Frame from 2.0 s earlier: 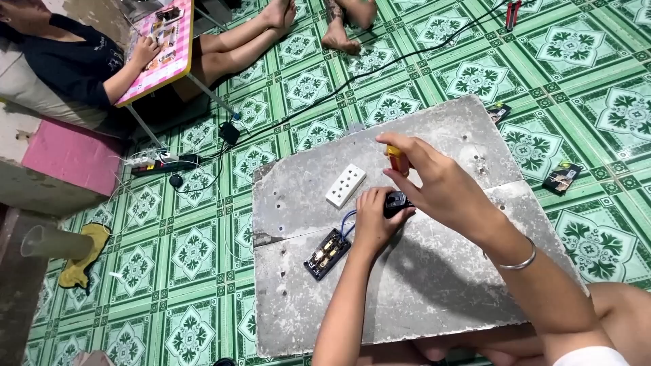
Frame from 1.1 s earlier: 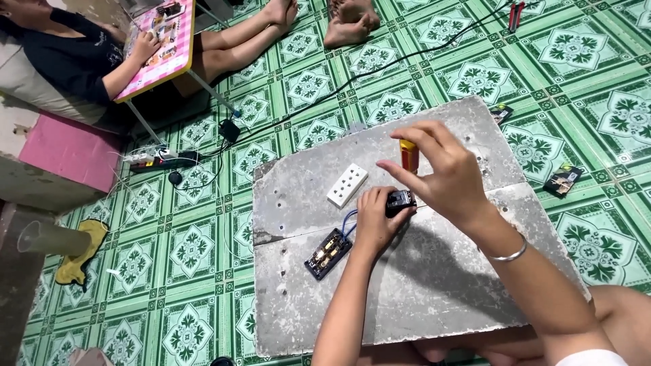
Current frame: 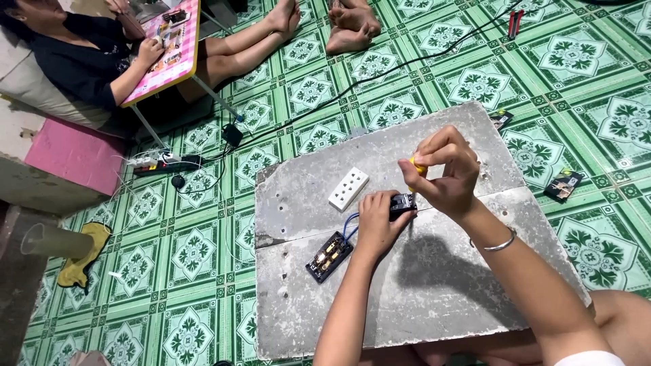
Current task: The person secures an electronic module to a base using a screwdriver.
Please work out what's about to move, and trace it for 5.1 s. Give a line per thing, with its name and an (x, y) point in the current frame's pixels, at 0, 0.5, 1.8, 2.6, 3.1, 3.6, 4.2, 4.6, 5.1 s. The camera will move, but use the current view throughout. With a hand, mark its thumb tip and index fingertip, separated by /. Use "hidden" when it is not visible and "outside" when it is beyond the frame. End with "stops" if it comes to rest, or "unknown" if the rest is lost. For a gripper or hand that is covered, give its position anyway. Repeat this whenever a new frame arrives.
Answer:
right hand: (402, 161)/(420, 164) (408, 153)/(418, 153) (399, 169)/(407, 128) (395, 171)/(388, 158) (397, 176)/(399, 161) (400, 183)/(391, 168) (397, 182)/(396, 165) (394, 181)/(396, 159) (392, 195)/(394, 168)

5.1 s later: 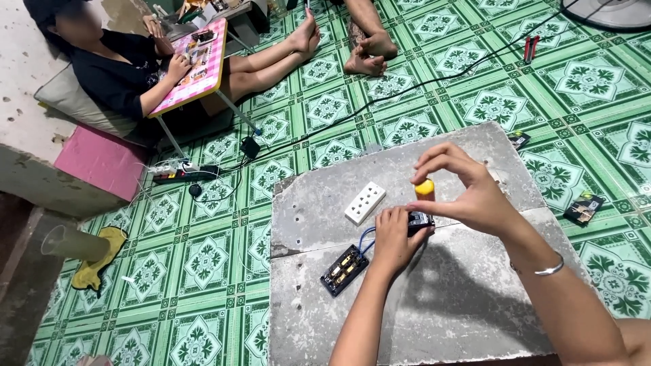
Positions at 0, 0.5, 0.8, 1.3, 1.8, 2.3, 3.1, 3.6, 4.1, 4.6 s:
yellow and red screwdriver: (426, 198) (427, 193) (428, 186) (426, 187) (431, 186) (425, 187) (423, 189) (425, 185) (423, 184) (432, 185)
right hand: (411, 207)/(415, 180) (411, 189)/(414, 176) (418, 182)/(409, 167) (417, 175)/(409, 156) (425, 168)/(412, 160) (413, 175)/(410, 169) (419, 191)/(412, 166) (413, 179)/(413, 159) (413, 181)/(414, 154) (423, 181)/(416, 159)

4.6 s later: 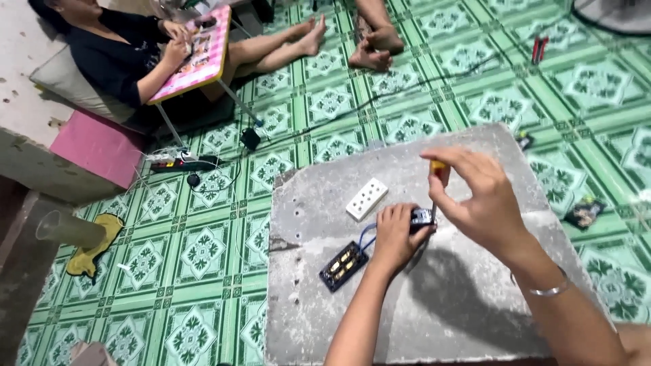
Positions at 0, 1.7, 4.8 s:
yellow and red screwdriver: (438, 182) (437, 182) (429, 192)
left hand: (432, 231)/(418, 207) (420, 247)/(394, 213) outside/(355, 365)
right hand: (429, 177)/(423, 154) (426, 184)/(420, 147) (436, 188)/(414, 157)

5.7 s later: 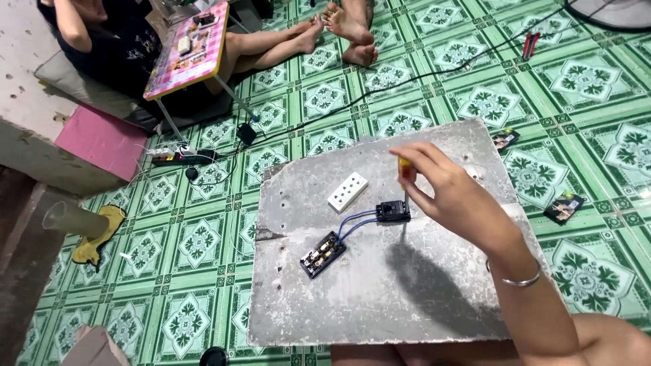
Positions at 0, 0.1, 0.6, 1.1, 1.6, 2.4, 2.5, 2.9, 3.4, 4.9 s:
yellow and red screwdriver: (406, 179) (405, 185) (402, 187) (414, 176) (415, 175) (419, 180) (416, 177) (416, 177) (417, 179) (413, 180)
left hand: (313, 332)/(318, 311) (312, 326)/(317, 304) (366, 355)/(371, 315) (396, 240)/(383, 209) (418, 223)/(398, 185) (421, 222)/(401, 182) (421, 223)/(401, 183) (421, 223)/(402, 184) (420, 221)/(405, 193) (401, 207)/(400, 206)
right hand: (404, 179)/(390, 150) (408, 181)/(391, 153) (406, 184)/(389, 155) (401, 177)/(406, 143) (411, 178)/(402, 137) (415, 183)/(401, 146) stops

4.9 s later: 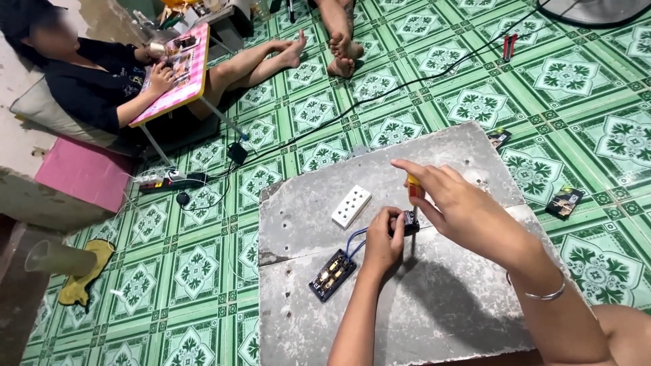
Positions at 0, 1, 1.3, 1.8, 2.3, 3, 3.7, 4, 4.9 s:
left hand: (403, 218)/(402, 217) (396, 219)/(401, 198) (396, 220)/(398, 208) (398, 218)/(394, 206) (399, 217)/(396, 203) (398, 217)/(398, 204) (409, 218)/(405, 207) (403, 215)/(400, 203) (399, 215)/(399, 201)
right hand: (414, 202)/(396, 160) (413, 205)/(399, 167) (412, 203)/(400, 166) (412, 204)/(399, 167) (411, 206)/(396, 169) (412, 201)/(399, 161) (408, 204)/(392, 173) (410, 204)/(391, 173) (411, 202)/(397, 166)

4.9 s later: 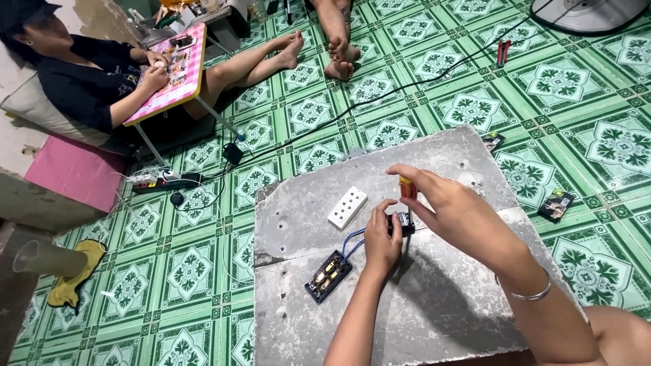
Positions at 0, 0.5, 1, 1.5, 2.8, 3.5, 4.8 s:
yellow and red screwdriver: (408, 193) (405, 194) (407, 192) (410, 191) (420, 185) (420, 181) (408, 188)
right hand: (407, 202)/(394, 167) (405, 203)/(389, 169) (406, 203)/(391, 170) (405, 199)/(400, 170) (410, 176)/(409, 155) (418, 171)/(416, 147) (408, 183)/(397, 160)

